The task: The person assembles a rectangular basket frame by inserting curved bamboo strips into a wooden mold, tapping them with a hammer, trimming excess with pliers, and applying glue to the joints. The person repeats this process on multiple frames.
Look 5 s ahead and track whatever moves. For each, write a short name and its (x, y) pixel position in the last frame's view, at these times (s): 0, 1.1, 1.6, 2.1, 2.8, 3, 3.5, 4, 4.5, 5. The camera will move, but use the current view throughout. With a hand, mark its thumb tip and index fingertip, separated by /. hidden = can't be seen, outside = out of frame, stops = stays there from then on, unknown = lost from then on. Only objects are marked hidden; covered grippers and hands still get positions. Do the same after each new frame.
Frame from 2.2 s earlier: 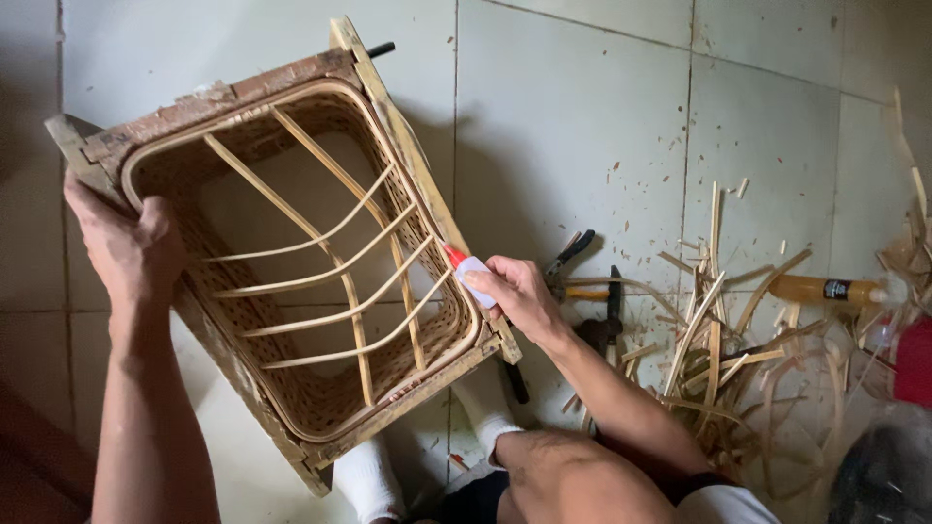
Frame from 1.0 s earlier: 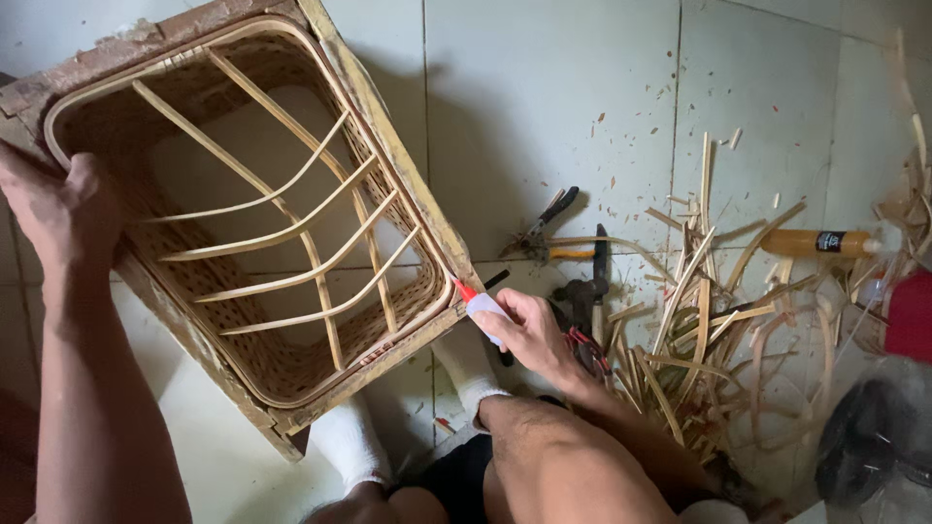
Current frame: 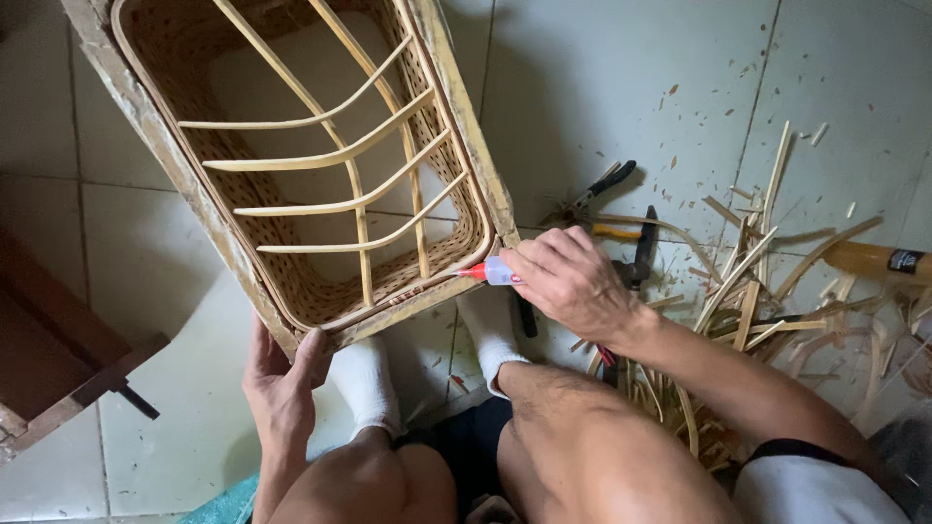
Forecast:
wooden mold with woven basket: (299, 138) (325, 128) (343, 122) (350, 115) (351, 98) (354, 100) (356, 118) (359, 119) (362, 125) (368, 140)
small glue bottle with red nozzle: (498, 271) (451, 287) (436, 293) (419, 282) (288, 238) (283, 236) (248, 154) (240, 161) (218, 139) (187, 80)
left hand: (316, 336)/(275, 295) (339, 328)/(288, 282) (344, 326)/(289, 283) (335, 324)/(299, 284) (320, 308)/(304, 282) (320, 309)/(304, 283) (321, 312)/(305, 286) (323, 315)/(307, 289) (326, 319)/(311, 291) (332, 323)/(310, 294)
right hand: (516, 285)/(506, 250) (470, 300)/(453, 265) (444, 304)/(427, 270) (430, 291)/(415, 261) (290, 216)/(267, 211) (284, 217)/(267, 210) (247, 132)/(230, 128) (231, 133)/(210, 130) (208, 113)/(187, 105) (156, 37)/(144, 38)

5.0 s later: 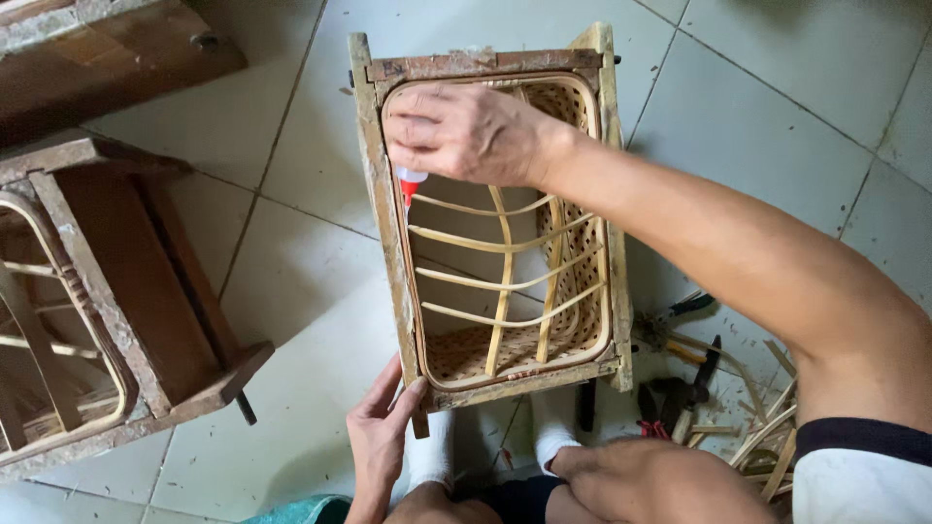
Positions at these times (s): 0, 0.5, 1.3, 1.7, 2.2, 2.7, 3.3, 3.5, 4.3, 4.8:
wooden mold with woven basket: (495, 230) (493, 235) (487, 249) (483, 249) (483, 249) (469, 255) (452, 253) (440, 251) (437, 250) (440, 238)
small glue bottle with red nozzle: (411, 175) (399, 153) (391, 78) (510, 91) (495, 99) (533, 100) (576, 105) (608, 144) (602, 213) (603, 289)
left hand: (419, 384)/(403, 349) (418, 390)/(402, 356) (413, 400)/(398, 366) (409, 400)/(394, 367) (410, 399)/(394, 366) (401, 404)/(387, 375) (388, 403)/(384, 370) (381, 404)/(376, 372) stops
right hand: (401, 140)/(395, 140) (393, 128)/(387, 122) (384, 45)/(384, 34) (509, 98)/(512, 69) (504, 105)/(504, 76) (545, 104)/(550, 88) (589, 119)/(593, 92) (600, 168)/(607, 149) (607, 214)/(596, 230) (609, 291)/(597, 302)

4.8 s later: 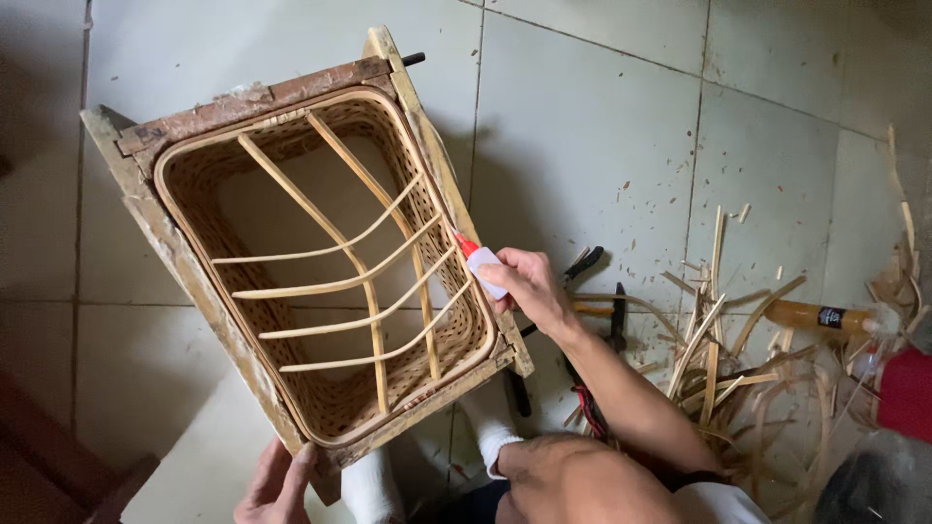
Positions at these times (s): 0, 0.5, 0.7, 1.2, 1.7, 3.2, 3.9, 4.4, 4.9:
wooden mold with woven basket: (320, 265) (310, 252) (309, 248) (304, 245) (318, 237) (354, 219) (315, 236) (315, 258) (317, 278)
small glue bottle with red nozzle: (484, 268) (509, 332) (506, 327) (516, 377) (475, 370) (423, 394) (502, 357) (540, 182) (528, 184)
left hand: (309, 452)/(291, 427) (301, 450)/(283, 424) (298, 446)/(281, 423) (298, 441)/(285, 416) (328, 433)/(288, 403) (344, 424)/(302, 391) (320, 444)/(293, 408) (91, 257)/(162, 233) (61, 125)/(156, 126)
right hand: (487, 268)/(485, 281) (511, 333)/(511, 343) (508, 329)/(509, 341) (513, 394)/(517, 366) (495, 379)/(479, 350) (444, 400)/(428, 374) (515, 365)/(507, 337) (516, 169)/(531, 156) (430, 152)/(427, 149)

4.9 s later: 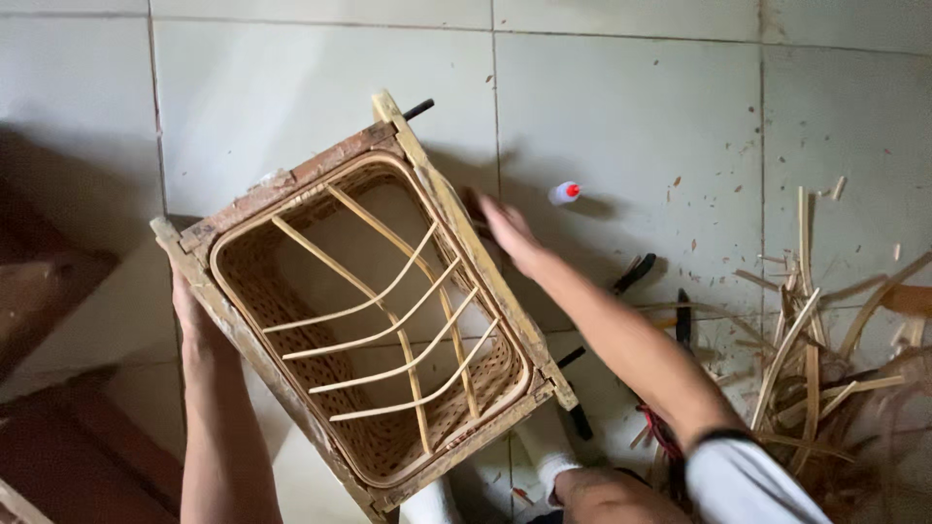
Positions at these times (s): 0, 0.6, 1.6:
wooden mold with woven basket: (370, 313) (213, 195) (379, 296)
left hand: (145, 217)/(219, 200) outside/(9, 329) (287, 426)/(235, 411)
right hand: (455, 181)/(456, 174) (547, 190)/(490, 168) (542, 165)/(551, 154)

